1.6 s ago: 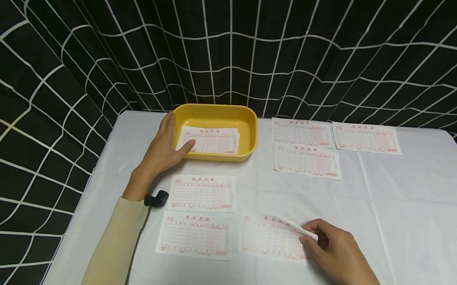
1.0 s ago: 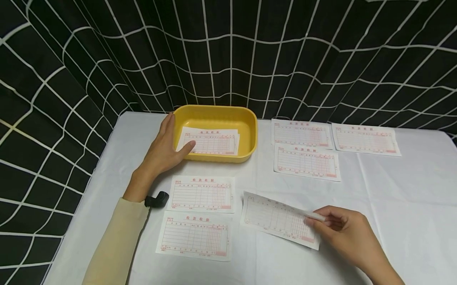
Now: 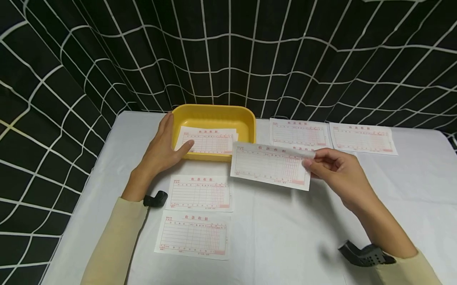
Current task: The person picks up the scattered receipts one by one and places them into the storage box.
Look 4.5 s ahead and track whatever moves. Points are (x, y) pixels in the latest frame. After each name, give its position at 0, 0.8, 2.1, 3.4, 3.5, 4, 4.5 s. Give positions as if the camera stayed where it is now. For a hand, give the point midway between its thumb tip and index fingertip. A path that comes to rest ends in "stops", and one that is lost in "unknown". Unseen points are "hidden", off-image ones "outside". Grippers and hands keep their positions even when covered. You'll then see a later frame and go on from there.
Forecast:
white receipt with red print: (271, 165) (232, 133) (210, 142) stops
right hand: (306, 161) (267, 124) (269, 124) (245, 170) (241, 174) (233, 182) (232, 182)

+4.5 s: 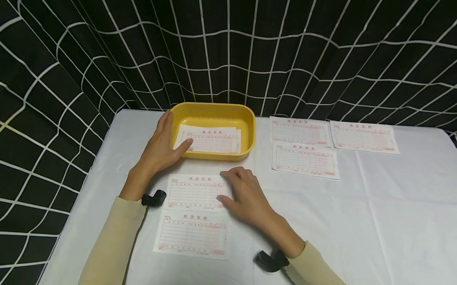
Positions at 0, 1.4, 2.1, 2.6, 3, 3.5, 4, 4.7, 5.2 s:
white receipt with red print: (199, 192) (201, 191) (211, 181) (216, 177) (227, 173) (236, 145) (228, 127) (213, 128) (205, 138)
right hand: (231, 181) (235, 181) (246, 178) (254, 170) (265, 166) (275, 144) (264, 124) (246, 121) (239, 109)

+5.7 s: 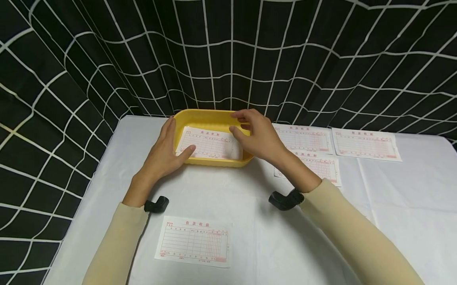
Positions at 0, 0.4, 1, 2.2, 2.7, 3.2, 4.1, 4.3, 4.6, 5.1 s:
white receipt with red print: (193, 241) (193, 241) (193, 241) (193, 241) (193, 241) (193, 240) (192, 250) (192, 254) (192, 248) (202, 224)
right hand: (241, 125) (244, 135) (246, 158) (231, 225) (230, 227) (231, 228) (230, 228) (230, 226) (232, 227) (243, 214)

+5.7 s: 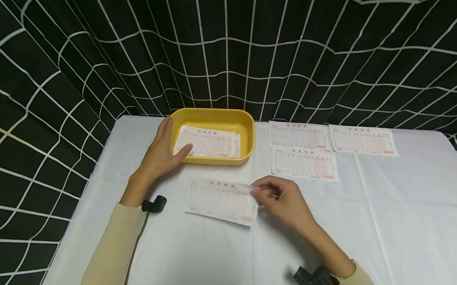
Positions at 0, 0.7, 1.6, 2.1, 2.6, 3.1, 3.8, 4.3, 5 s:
white receipt with red print: (223, 201) (236, 152) (219, 138) (214, 145) stops
right hand: (260, 187) (272, 143) (250, 124) (263, 120) (285, 129) (309, 142) (323, 154) (325, 156) (326, 157)

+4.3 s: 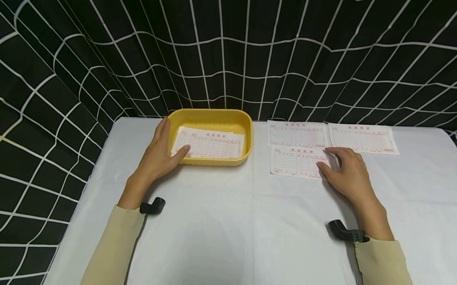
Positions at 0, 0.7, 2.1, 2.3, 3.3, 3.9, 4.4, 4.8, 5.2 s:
white receipt with red print: (303, 163) (302, 162) (298, 155) (299, 151) (297, 145) (289, 124) (257, 124) (225, 133) (209, 137)
right hand: (325, 155) (325, 156) (330, 154) (331, 153) (328, 146) (324, 129) (292, 122) (260, 124) (242, 127)

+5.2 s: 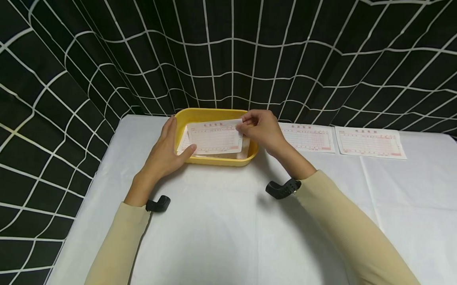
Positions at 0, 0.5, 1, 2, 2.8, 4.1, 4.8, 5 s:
white receipt with red print: (306, 138) (306, 138) (306, 138) (306, 138) (306, 138) (303, 134) (297, 140) (297, 143)
right hand: (248, 128) (236, 119) (268, 119) (313, 128) (322, 133) (323, 133) (326, 138) (327, 139)

